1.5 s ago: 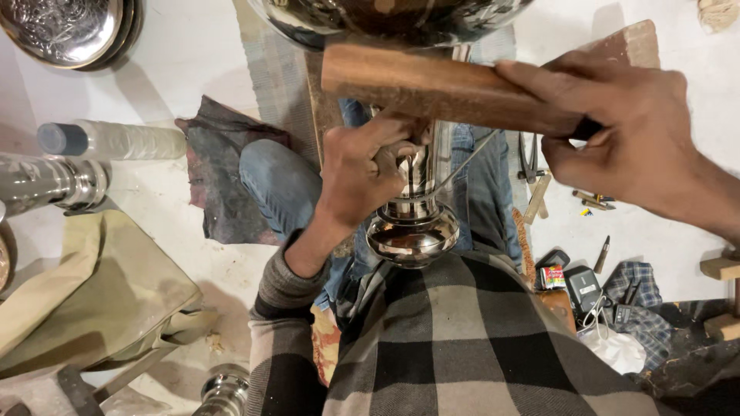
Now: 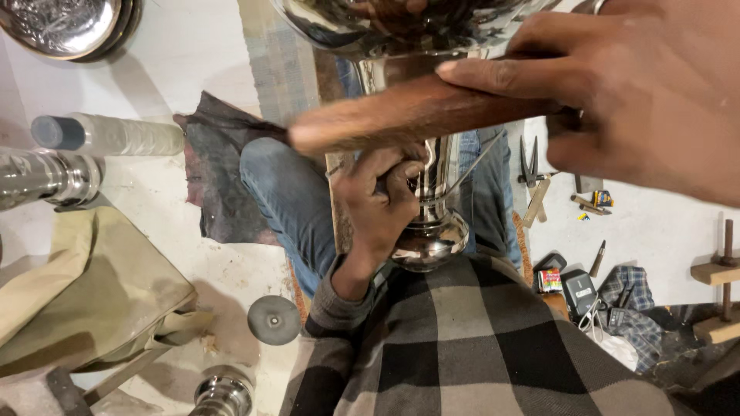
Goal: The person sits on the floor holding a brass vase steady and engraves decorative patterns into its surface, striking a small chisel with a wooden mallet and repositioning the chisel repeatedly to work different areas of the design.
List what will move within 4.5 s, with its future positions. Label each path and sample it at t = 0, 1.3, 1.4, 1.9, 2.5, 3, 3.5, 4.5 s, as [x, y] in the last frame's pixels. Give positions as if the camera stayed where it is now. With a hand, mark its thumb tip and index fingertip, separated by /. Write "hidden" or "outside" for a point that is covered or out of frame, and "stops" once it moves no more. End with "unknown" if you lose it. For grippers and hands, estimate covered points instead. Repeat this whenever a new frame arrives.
wooden mallet stick: [428, 110] [546, 223] [552, 223] [545, 149] [460, 56] [435, 91] [411, 93] [471, 38]
small metal chisel: hidden [476, 172] [476, 174] [457, 144] [419, 128] hidden hidden [423, 130]
left hand: [403, 157]/[408, 144] [425, 144]/[488, 151] [429, 140]/[498, 153] [403, 162]/[455, 128] [403, 146]/[420, 116] [395, 157]/[415, 125] [392, 147]/[407, 122] [404, 146]/[423, 119]
right hand: [548, 116]/[451, 54] [509, 238]/[519, 242] [522, 224]/[531, 224] [581, 205]/[609, 150] [565, 120]/[519, 23] [542, 111]/[476, 43] [537, 121]/[472, 46] [562, 103]/[535, 35]

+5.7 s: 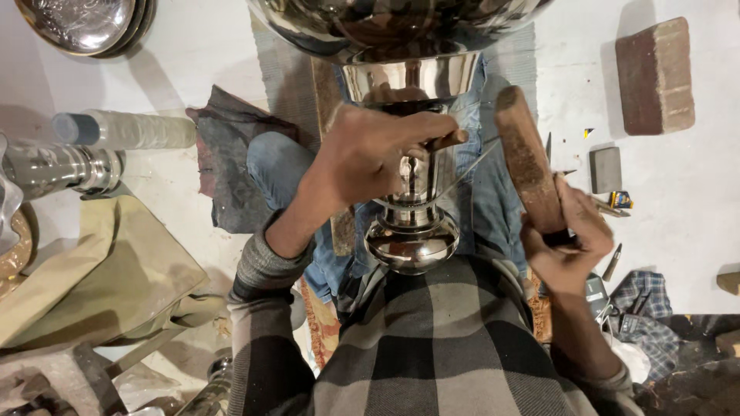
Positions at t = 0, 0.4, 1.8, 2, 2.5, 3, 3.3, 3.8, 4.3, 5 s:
wooden mallet stick: [532, 168] [557, 159] hidden hidden hidden [561, 36] [591, 174] [551, 167] [591, 219] [597, 123]
small metal chisel: [445, 141] [454, 142] [350, 199] [352, 206] [418, 257] [343, 175] [404, 119] [450, 145] [464, 167] [444, 134]
left hand: [399, 144]/[460, 127] [398, 143]/[451, 124] [365, 204]/[347, 191] [371, 212]/[352, 200] [425, 253]/[416, 254] [364, 185]/[348, 165] [397, 129]/[405, 107] [418, 140]/[455, 135] [437, 141]/[476, 150] [410, 138]/[444, 114]
right hand: [536, 229]/[557, 182] [570, 202]/[592, 177] unknown

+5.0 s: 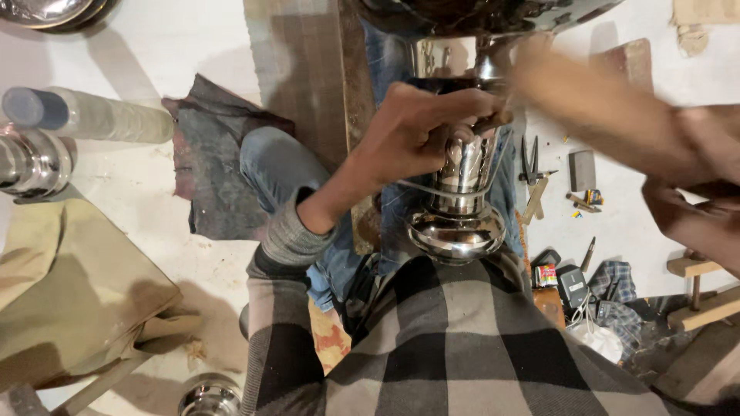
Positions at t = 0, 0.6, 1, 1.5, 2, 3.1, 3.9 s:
wooden mallet stick: [613, 118] [641, 47] [614, 25] [495, 70] [498, 56] [625, 189] [631, 41]
small metal chisel: [490, 121] [469, 106] [459, 105] [447, 120] [440, 104] [511, 148] [479, 110]
left hand: [448, 127]/[498, 100] [439, 119]/[466, 96] [438, 123]/[462, 93] [442, 129]/[453, 109] [449, 109]/[445, 90] [468, 130]/[522, 127] [456, 111]/[478, 107]
right hand: [660, 191]/[688, 141] [663, 108]/[599, 34] [633, 94]/[587, 23] [591, 95]/[551, 29] [582, 104]/[538, 25] [598, 199]/[622, 168] [609, 117]/[612, 75]

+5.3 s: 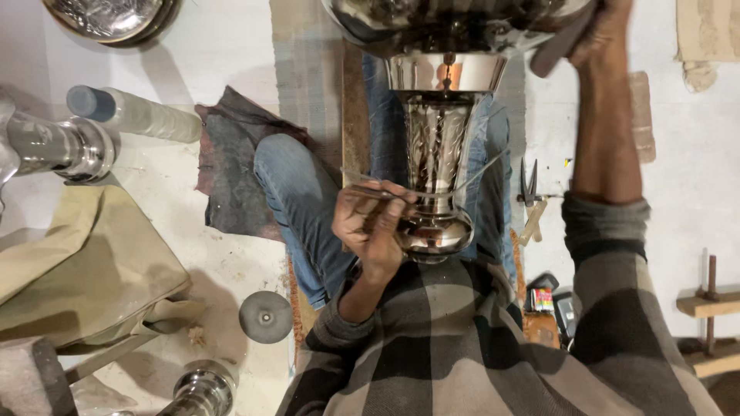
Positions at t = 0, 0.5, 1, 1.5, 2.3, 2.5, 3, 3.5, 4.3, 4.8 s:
wooden mallet stick: hidden hidden [559, 72] [533, 195] [556, 104] [549, 65] [555, 71] [517, 26] [423, 19] outside
small metal chisel: [379, 194] [355, 195] [366, 176] [442, 102] [451, 105] [454, 94] [452, 94] [438, 82] [420, 88] [420, 84]
large shiny engraved vase: hidden hidden [439, 89] [448, 69] stops
left hand: [394, 198]/[380, 184] [369, 198]/[350, 184] [379, 182]/[369, 167] [420, 97]/[442, 76] [422, 105]/[455, 84] [418, 108]/[457, 76] [418, 103]/[454, 79] [416, 101]/[443, 68] [407, 100]/[416, 69] [414, 95]/[425, 67]

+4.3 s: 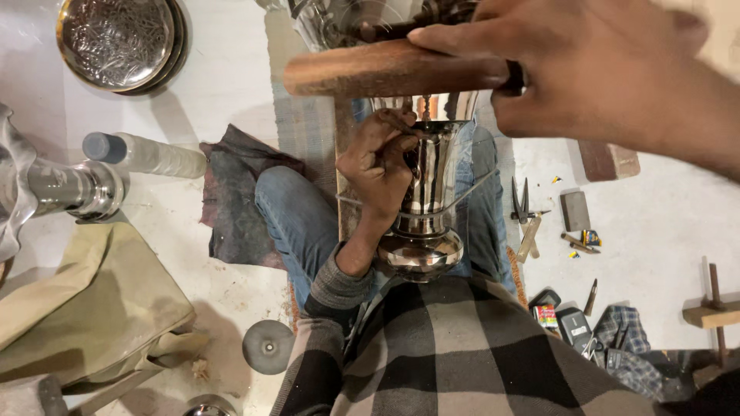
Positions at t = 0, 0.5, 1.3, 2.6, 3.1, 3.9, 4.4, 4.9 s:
wooden mallet stick: [399, 72] [436, 38] [618, 139] [493, 97] [424, 65] [443, 71] [472, 50] [502, 91]
small metal chisel: [405, 125] [404, 121] [447, 133] [419, 130] [402, 129] [409, 127] [414, 123] [438, 131]
left hand: [394, 135]/[399, 109] [399, 131]/[407, 107] [411, 143]/[456, 120] [402, 141]/[419, 113] [397, 146]/[401, 119] [404, 136]/[410, 119] [397, 144]/[411, 118] [405, 152]/[432, 121]
right hand: [504, 99]/[437, 33] [525, 88]/outside [559, 201]/[575, 178] [587, 126]/[528, 77] [532, 111]/[490, 54] [537, 101]/[485, 36] [540, 109]/[508, 43] [560, 154]/[548, 88]

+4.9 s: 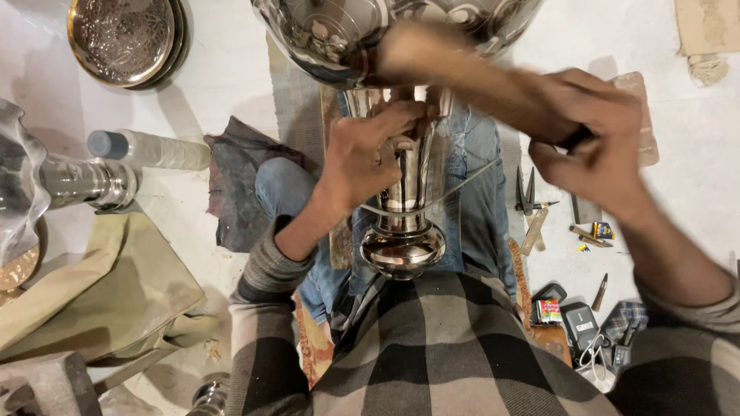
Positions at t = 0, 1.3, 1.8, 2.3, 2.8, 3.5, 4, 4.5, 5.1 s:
wooden mallet stick: [483, 83] [487, 54] [404, 66] [427, 52] [446, 47] [485, 141] [504, 186] [450, 77] [429, 91]
small metal chisel: [421, 125] [401, 124] [384, 137] [389, 130] [402, 124] [425, 146] [442, 159] [400, 142] [394, 135]
left hand: [389, 147]/[414, 115] [386, 139]/[403, 115] [382, 147]/[388, 133] [383, 136]/[382, 111] [386, 141]/[396, 110] [394, 171]/[433, 127] [392, 157]/[451, 144] [382, 156]/[396, 133] [388, 147]/[387, 126]
right hand: [547, 150]/[531, 80] [553, 128]/[517, 60] [522, 108]/[433, 21] [509, 111]/[465, 29] [522, 103]/[485, 16] [540, 183]/[526, 130] [522, 229]/[533, 180] [532, 142]/[486, 67] [516, 139]/[466, 68]

